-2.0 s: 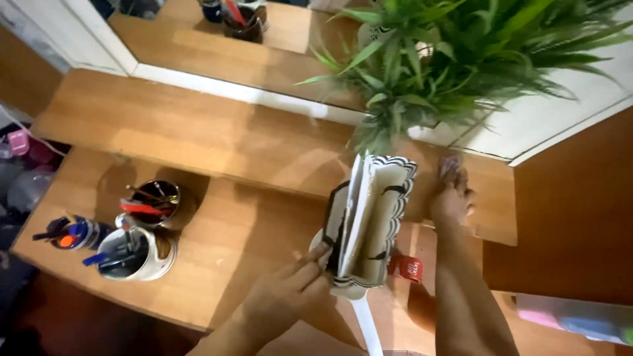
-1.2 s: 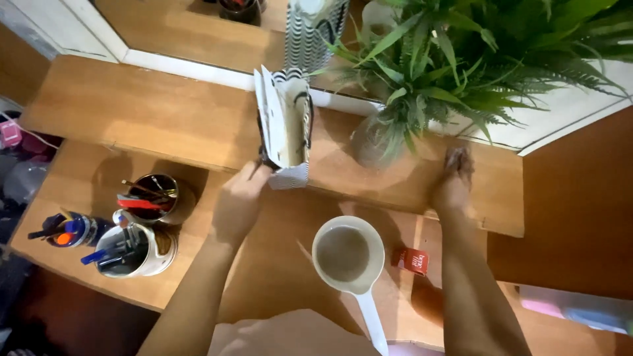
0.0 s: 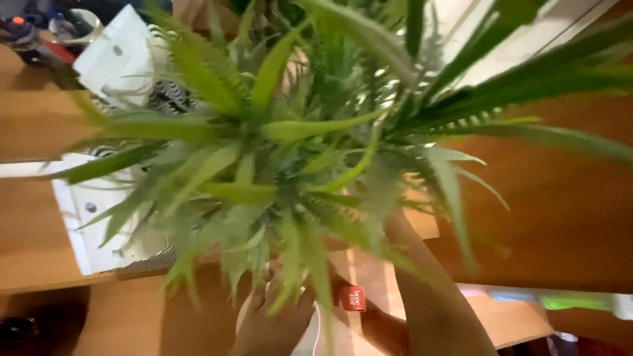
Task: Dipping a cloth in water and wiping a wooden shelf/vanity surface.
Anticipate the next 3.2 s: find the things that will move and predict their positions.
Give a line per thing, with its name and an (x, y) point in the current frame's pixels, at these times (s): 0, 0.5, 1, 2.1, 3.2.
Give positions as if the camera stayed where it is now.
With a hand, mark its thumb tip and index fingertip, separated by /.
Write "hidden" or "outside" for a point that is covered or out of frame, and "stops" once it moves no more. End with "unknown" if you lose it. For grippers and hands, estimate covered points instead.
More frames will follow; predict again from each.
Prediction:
small pinkish striped cloth: hidden hidden hidden (409, 196) (395, 222)
right hand: (349, 164)/(352, 149) (350, 179)/(352, 171) (347, 204)/(349, 199) (413, 214)/(409, 192) (418, 249)/(398, 229)

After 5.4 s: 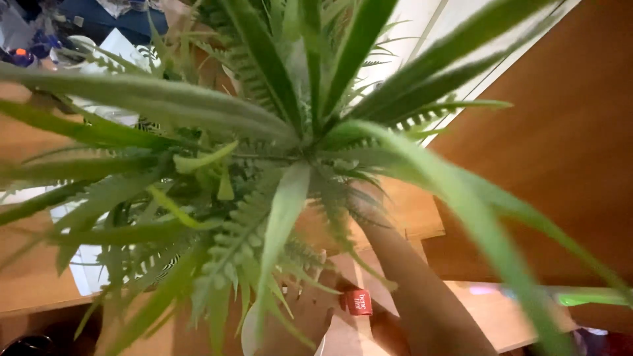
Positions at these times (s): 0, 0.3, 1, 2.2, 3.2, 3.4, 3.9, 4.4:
small pinkish striped cloth: hidden hidden (333, 195) (414, 217) (421, 177) (407, 180) (374, 186) (340, 192)
right hand: (347, 197)/(347, 174) (332, 202)/(331, 178) (331, 223)/(336, 189) (418, 243)/(415, 219) (432, 211)/(423, 172) (422, 183)/(423, 169) (387, 178)/(391, 167) (329, 234)/(330, 198)

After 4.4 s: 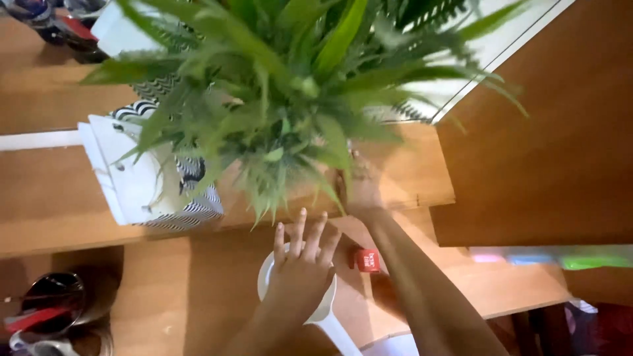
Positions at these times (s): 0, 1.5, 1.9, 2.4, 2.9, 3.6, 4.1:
small pinkish striped cloth: (350, 153) (302, 203) (251, 208) (287, 200) (260, 198) (267, 191) (264, 216)
left hand: (332, 269)/(335, 231) (222, 331)/(211, 289) (205, 333)/(193, 291) (189, 336)/(178, 289) (181, 339)/(169, 292) (177, 338)/(160, 294) (178, 338)/(160, 294)
right hand: (337, 195)/(340, 159) (311, 229)/(297, 212) (271, 237)/(247, 212) (279, 231)/(285, 202) (264, 231)/(261, 203) (276, 222)/(261, 199) (273, 235)/(256, 221)

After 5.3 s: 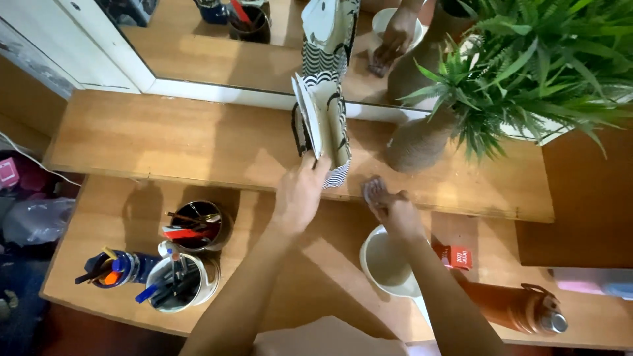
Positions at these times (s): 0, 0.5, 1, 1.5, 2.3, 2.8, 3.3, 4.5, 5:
black-and-white patterned paper bag: (323, 129) (304, 158) (298, 215) (273, 248) (268, 250) (266, 243) (247, 255) stops
small pinkish striped cloth: (375, 192) (395, 205) (370, 221) (335, 257) (324, 252) (306, 249) (293, 240) (227, 269) (286, 273)
left hand: (321, 174)/(324, 162) (310, 206)/(312, 196) (270, 278)/(275, 271) (244, 306)/(253, 294) (278, 314)/(223, 285) (273, 291)/(234, 271) (241, 284)/(213, 260) (236, 289)/(217, 261) (227, 283)/(204, 255)
right hand: (375, 207)/(376, 200) (400, 206)/(398, 202) (379, 227)/(373, 210) (341, 257)/(331, 244) (328, 254)/(323, 238) (304, 253)/(300, 233) (301, 254)/(293, 227) (249, 305)/(221, 278) (320, 288)/(278, 288)

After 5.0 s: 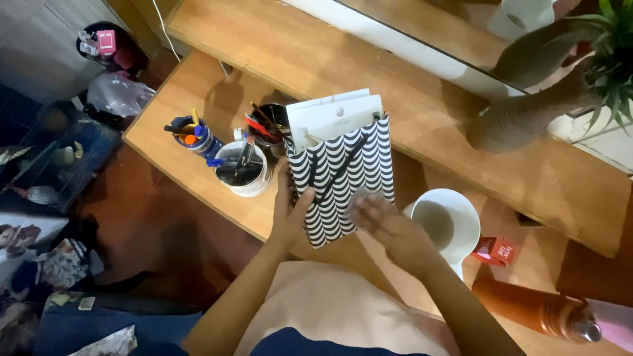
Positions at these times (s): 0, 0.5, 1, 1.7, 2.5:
black-and-white patterned paper bag: (339, 173) (349, 177) (330, 166) (338, 187) (335, 166)
small pinkish striped cloth: (362, 204) (331, 169) (340, 217) (409, 147) (402, 196)
left hand: (311, 189)/(295, 157) (316, 190)/(304, 159) (291, 177)/(283, 153) (289, 195)/(287, 166) (289, 173)/(262, 139)
right hand: (388, 230)/(353, 213) (351, 201)/(330, 170) (364, 246)/(338, 227) (411, 174)/(419, 137) (364, 217)/(397, 175)

